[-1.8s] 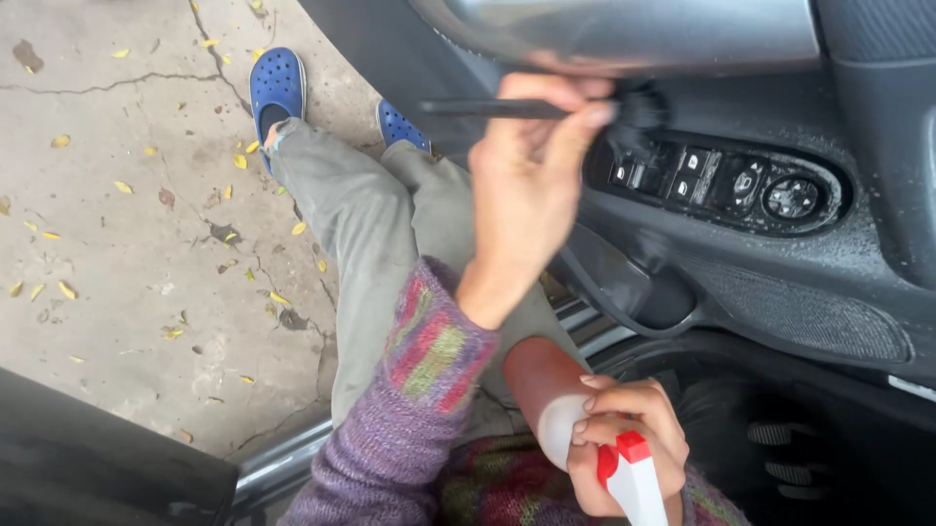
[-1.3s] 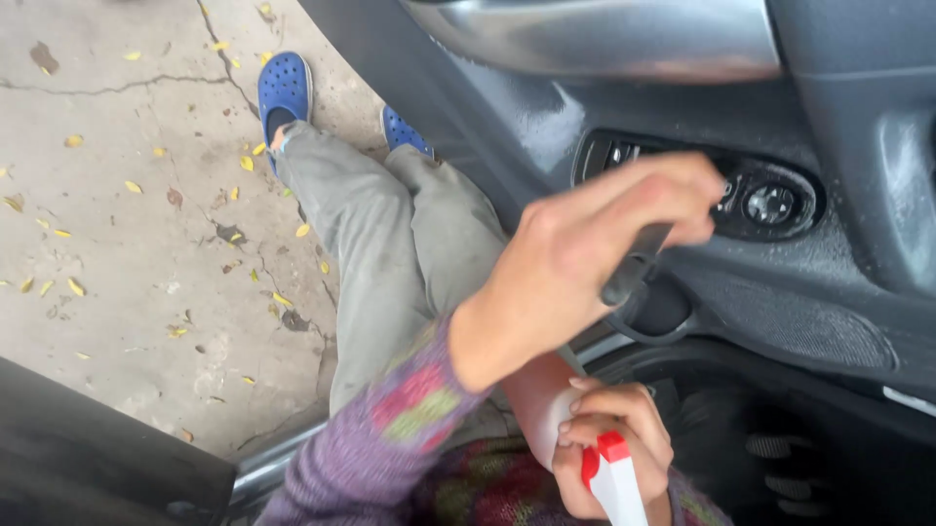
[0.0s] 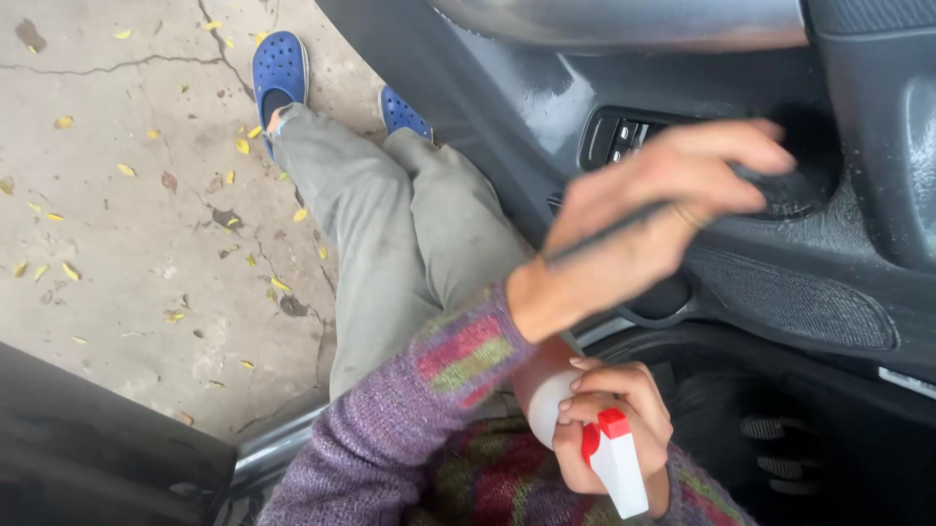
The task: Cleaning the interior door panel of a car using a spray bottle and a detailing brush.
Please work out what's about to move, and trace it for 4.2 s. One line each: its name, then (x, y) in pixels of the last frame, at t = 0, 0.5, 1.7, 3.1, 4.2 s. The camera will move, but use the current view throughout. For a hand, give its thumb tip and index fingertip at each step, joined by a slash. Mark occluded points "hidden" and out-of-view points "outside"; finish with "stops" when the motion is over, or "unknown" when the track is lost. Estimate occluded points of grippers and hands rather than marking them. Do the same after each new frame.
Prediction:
black detailing brush: (673, 202) (727, 131) (682, 111) (711, 312) (528, 210)
spray bottle with red and white trigger: (566, 406) (569, 406) (570, 407) (594, 451) (595, 431)
left hand: (748, 230)/(746, 218) (781, 212)/(782, 195) (743, 185)/(737, 187) (705, 314)/(704, 314) (556, 206)/(555, 222)
right hand: (571, 411)/(573, 405) (572, 413)/(575, 407) (576, 412)/(578, 409) (600, 466)/(613, 474) (615, 445)/(629, 450)

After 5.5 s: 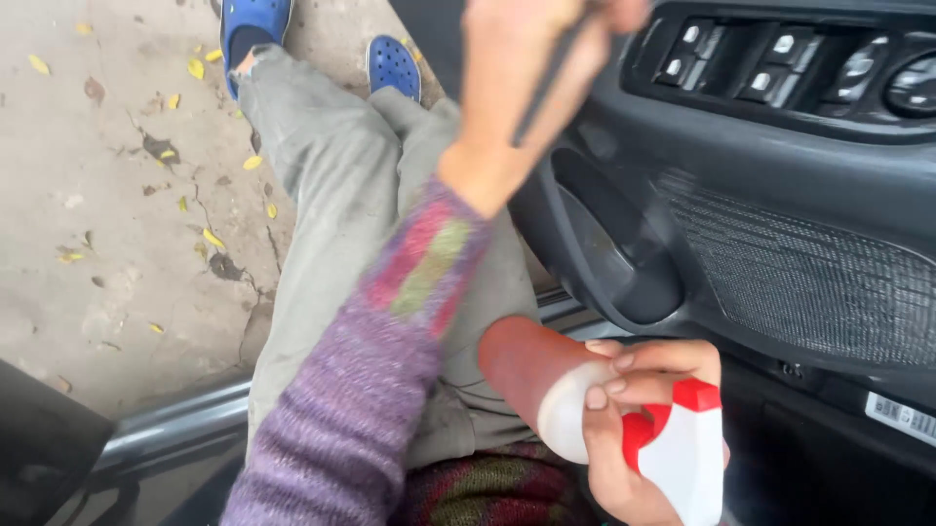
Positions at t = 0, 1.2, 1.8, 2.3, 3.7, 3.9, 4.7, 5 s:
black detailing brush: (563, 44) (438, 358) outside outside hidden hidden outside outside
spray bottle with red and white trigger: (578, 402) outside outside (434, 465) (430, 376) stops
left hand: (630, 5)/(644, 22) (532, 326)/(516, 317) outside unknown
right hand: (597, 386)/(623, 388) outside outside (409, 487)/(413, 469) outside outside (716, 286)/(837, 188) (726, 279)/(820, 214)

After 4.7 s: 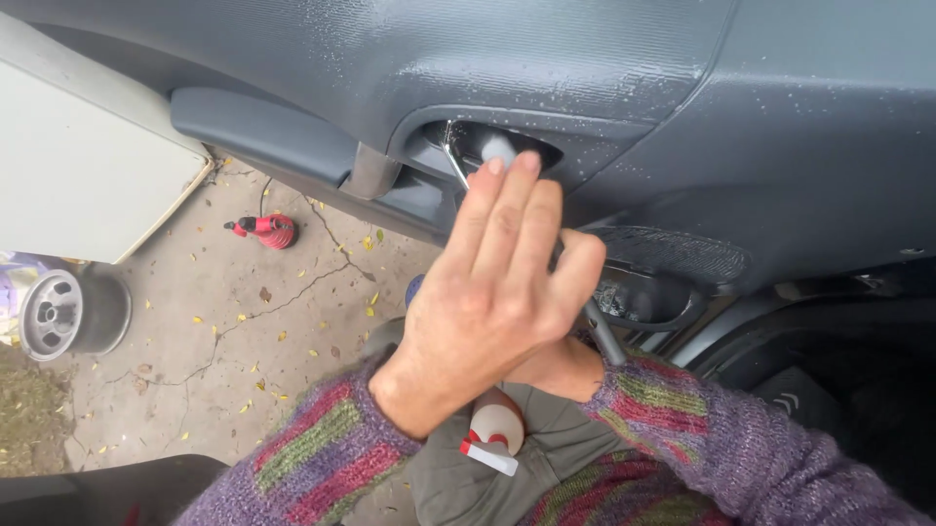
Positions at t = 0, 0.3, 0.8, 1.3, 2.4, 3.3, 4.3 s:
black detailing brush: (559, 251) (564, 225) (403, 252) (395, 246) (480, 249) (308, 260) (344, 438)
chrome door release lever: (456, 162) (467, 169) (460, 175) (459, 173) (450, 155) (459, 152) (450, 184)
left hand: (556, 247)/(552, 238) (557, 250)/(549, 243) (435, 221)/(424, 244) (429, 210)/(435, 218) (493, 246)/(479, 251) (378, 234)/(332, 276) (327, 443)/(320, 451)
right hand: (447, 317)/(449, 267) (446, 313)/(436, 282) (488, 292)/(461, 285) (495, 284)/(479, 296) (481, 292)/(471, 286) (473, 289)/(451, 298) (559, 222)/(537, 190)

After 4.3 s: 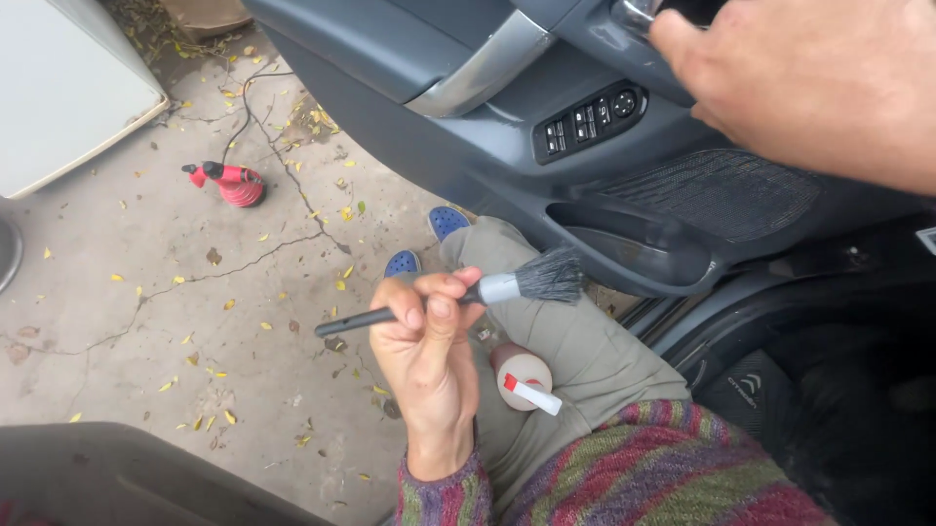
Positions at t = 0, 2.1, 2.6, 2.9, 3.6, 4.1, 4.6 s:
black detailing brush: (453, 298) (325, 450) (315, 471) (334, 458) (325, 378) (311, 370) (251, 452)
left hand: (438, 299)/(418, 315) (298, 475)/(299, 507) (262, 504)/(281, 517) (288, 477)/(292, 500) (299, 402)/(303, 425) (293, 389)/(304, 402) (249, 451)/(261, 474)

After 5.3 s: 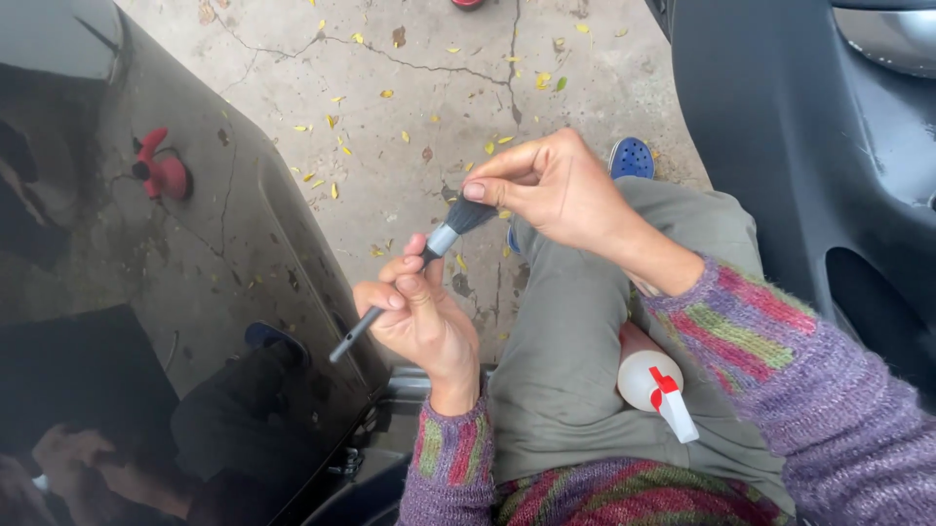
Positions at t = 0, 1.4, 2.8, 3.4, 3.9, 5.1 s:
black detailing brush: (418, 266) (641, 385) (730, 437) (925, 442) (824, 402) (722, 373)
spray bottle with red and white trigger: (648, 376) (648, 376) (687, 442) outside outside outside
left hand: (409, 274)/(399, 296) (676, 431)/(695, 407) (747, 467)/(795, 468) outside (846, 449)/(889, 448) (775, 434)/(798, 416)
right hand: (471, 192)/(463, 185) outside (720, 489)/(737, 403) outside outside unknown

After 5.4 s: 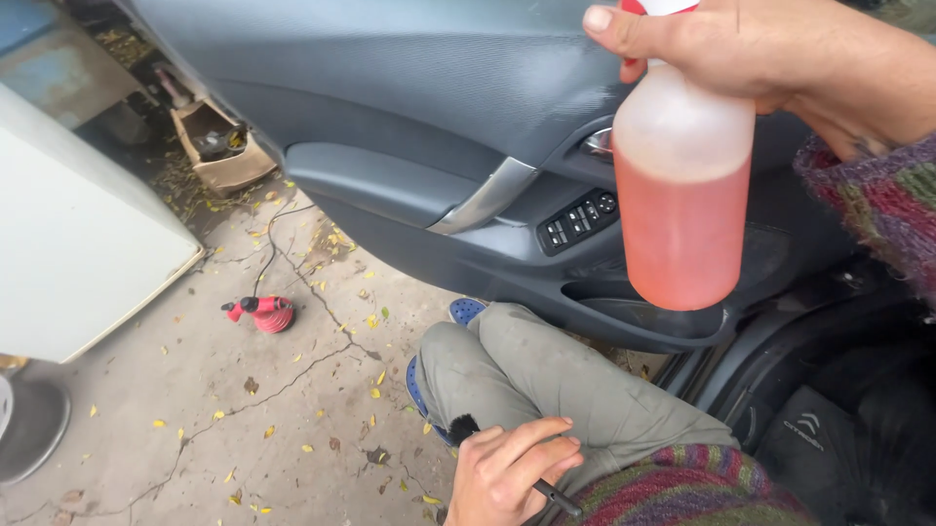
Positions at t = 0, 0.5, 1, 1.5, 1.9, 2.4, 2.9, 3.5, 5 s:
black detailing brush: (516, 468) (503, 489) (492, 490) (488, 492) (498, 502) (495, 458) (491, 455) outside (701, 73)
spray bottle with red and white trigger: (683, 175) (496, 131) (400, 127) (324, 126) (331, 179) (583, 185) (803, 206) (825, 291) (621, 338)
left hand: (576, 463)/(564, 448) (565, 476)/(553, 466) (543, 469)/(534, 460) (542, 470)/(528, 465) (552, 483)/(539, 474) (516, 477)/(519, 451) (513, 436)/(496, 468) outside (705, 62)/(719, 45)
right hand: (585, 30)/(606, 51) (401, 15)/(427, 42) (306, 18)/(331, 46) (231, 19)/(245, 46) (245, 78)/(289, 78) (518, 50)/(525, 78) (735, 43)/(721, 89) (811, 222)/(770, 201) (621, 327)/(605, 318)

